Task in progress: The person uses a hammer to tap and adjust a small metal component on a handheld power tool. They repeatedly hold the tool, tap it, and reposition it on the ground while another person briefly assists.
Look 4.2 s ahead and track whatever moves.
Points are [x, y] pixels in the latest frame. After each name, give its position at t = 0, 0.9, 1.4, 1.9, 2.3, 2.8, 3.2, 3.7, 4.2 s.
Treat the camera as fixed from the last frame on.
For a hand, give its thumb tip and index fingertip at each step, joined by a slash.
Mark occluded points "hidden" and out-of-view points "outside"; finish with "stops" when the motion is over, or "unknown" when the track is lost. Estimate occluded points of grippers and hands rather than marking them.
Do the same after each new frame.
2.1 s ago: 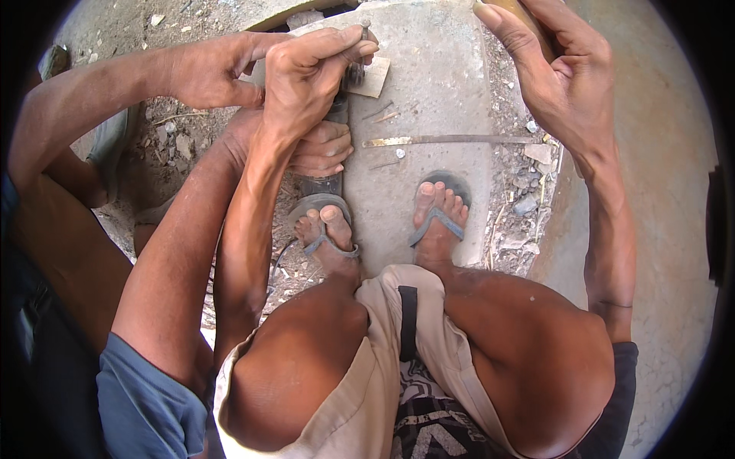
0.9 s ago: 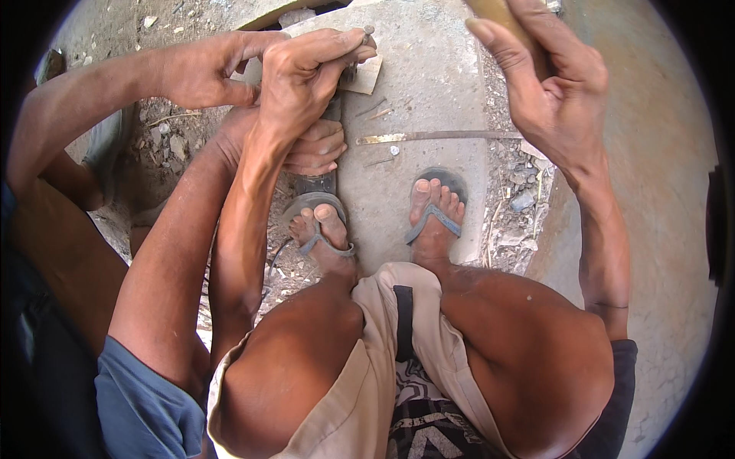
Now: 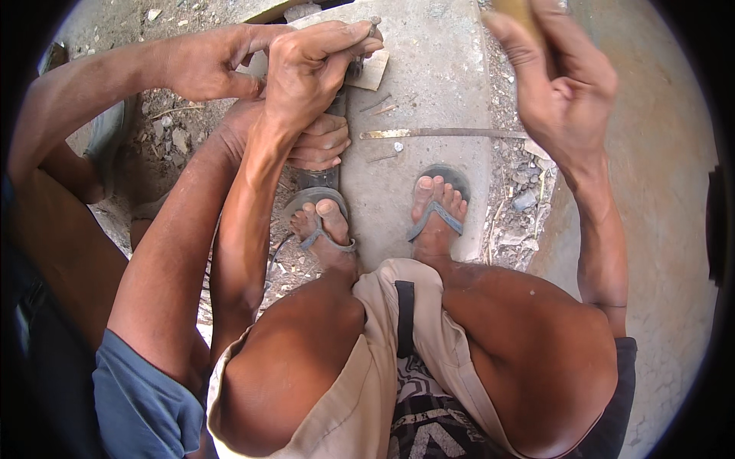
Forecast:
wooden-handled hammer: [520, 17] [503, 15] [540, 14] [511, 28] [512, 25] [510, 16] [570, 19] [476, 30] [509, 28]
right hand: [490, 8]/outside [492, 11]/outside [500, 4]/outside [487, 31]/outside [494, 4]/outside [488, 7]/outside outside [482, 2]/outside [490, 29]/outside

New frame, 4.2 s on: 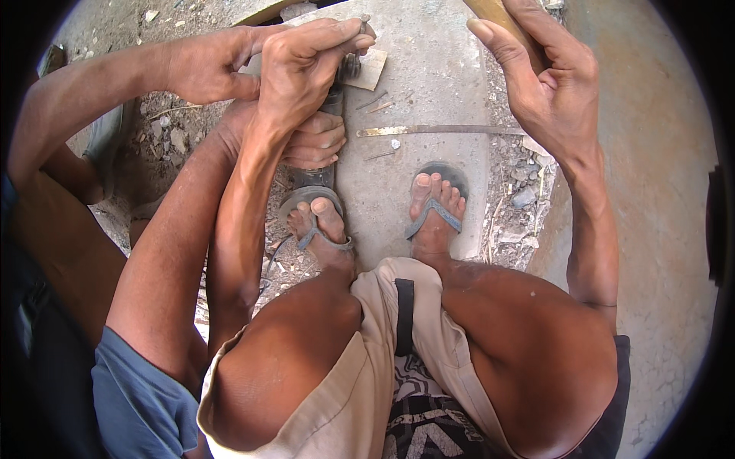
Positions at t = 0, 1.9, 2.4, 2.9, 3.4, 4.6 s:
wooden-handled hammer: [505, 23] [490, 32] [482, 31] [548, 7] [488, 6] [492, 2]
right hand: [487, 24]/outside [480, 44]/[482, 37] [469, 43]/[482, 47] outside/[496, 24] [469, 0]/[506, 42] [461, 6]/[504, 38]

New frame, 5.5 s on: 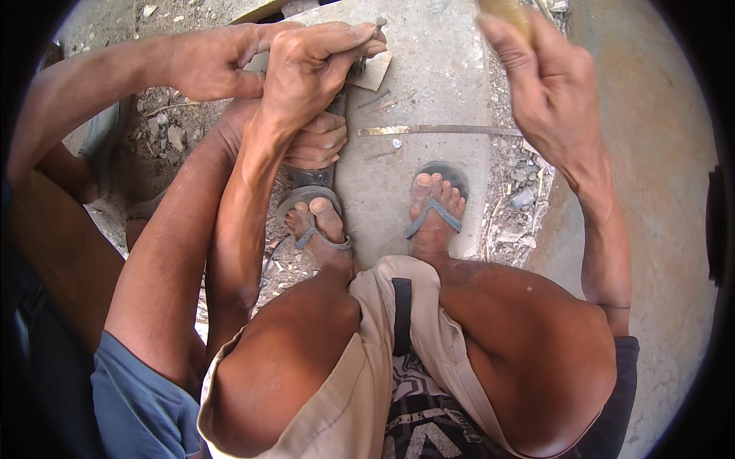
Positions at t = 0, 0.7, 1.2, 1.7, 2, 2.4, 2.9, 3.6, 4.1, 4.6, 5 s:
wooden-handled hammer: [513, 18] [578, 108] [569, 105] [565, 106] [505, 17] [477, 33] [532, 12] [550, 23] [508, 28] [498, 33] [497, 32]
large metal nail: [378, 30] [372, 28] [371, 27] [373, 25] [373, 29] [372, 36] [370, 36] [358, 28] [359, 27] [363, 33] [365, 35]
left hand: [361, 45]/[377, 34] [360, 43]/[374, 35] [361, 42]/[375, 34] [360, 43]/[374, 35] [356, 47]/[373, 38] [360, 48]/[375, 41] [357, 48]/[373, 42] stops
right hand: [495, 30]/[496, 40] outside outside/[531, 0] outside [472, 21]/[492, 49] [471, 44]/[473, 48] [494, 1]/[491, 16] [521, 13]/[533, 50] [484, 30]/[510, 67] [475, 34]/[511, 74] [474, 34]/[512, 75]

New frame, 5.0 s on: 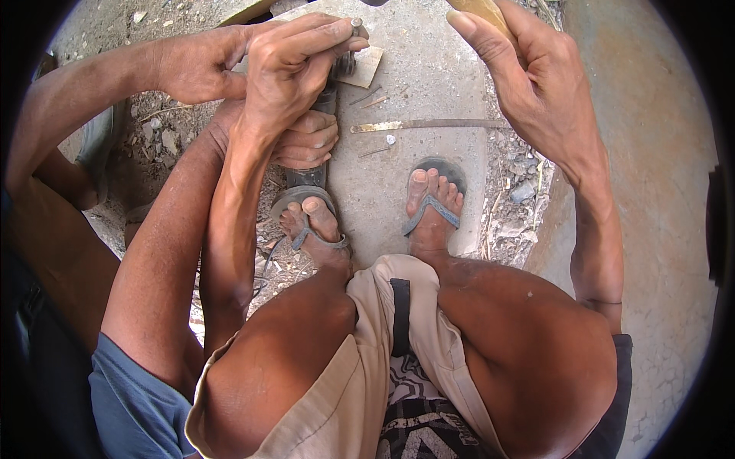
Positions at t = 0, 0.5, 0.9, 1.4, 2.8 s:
wooden-handled hammer: [490, 18] [488, 20] [480, 25] [468, 25] [486, 10]
large metal nail: [356, 28] [358, 29] [368, 38] [362, 34] [360, 31]
right hand: [467, 21]/[508, 63] [465, 25]/[508, 67] [461, 40]/[494, 67] [463, 32]/[502, 62] [472, 16]/[471, 20]

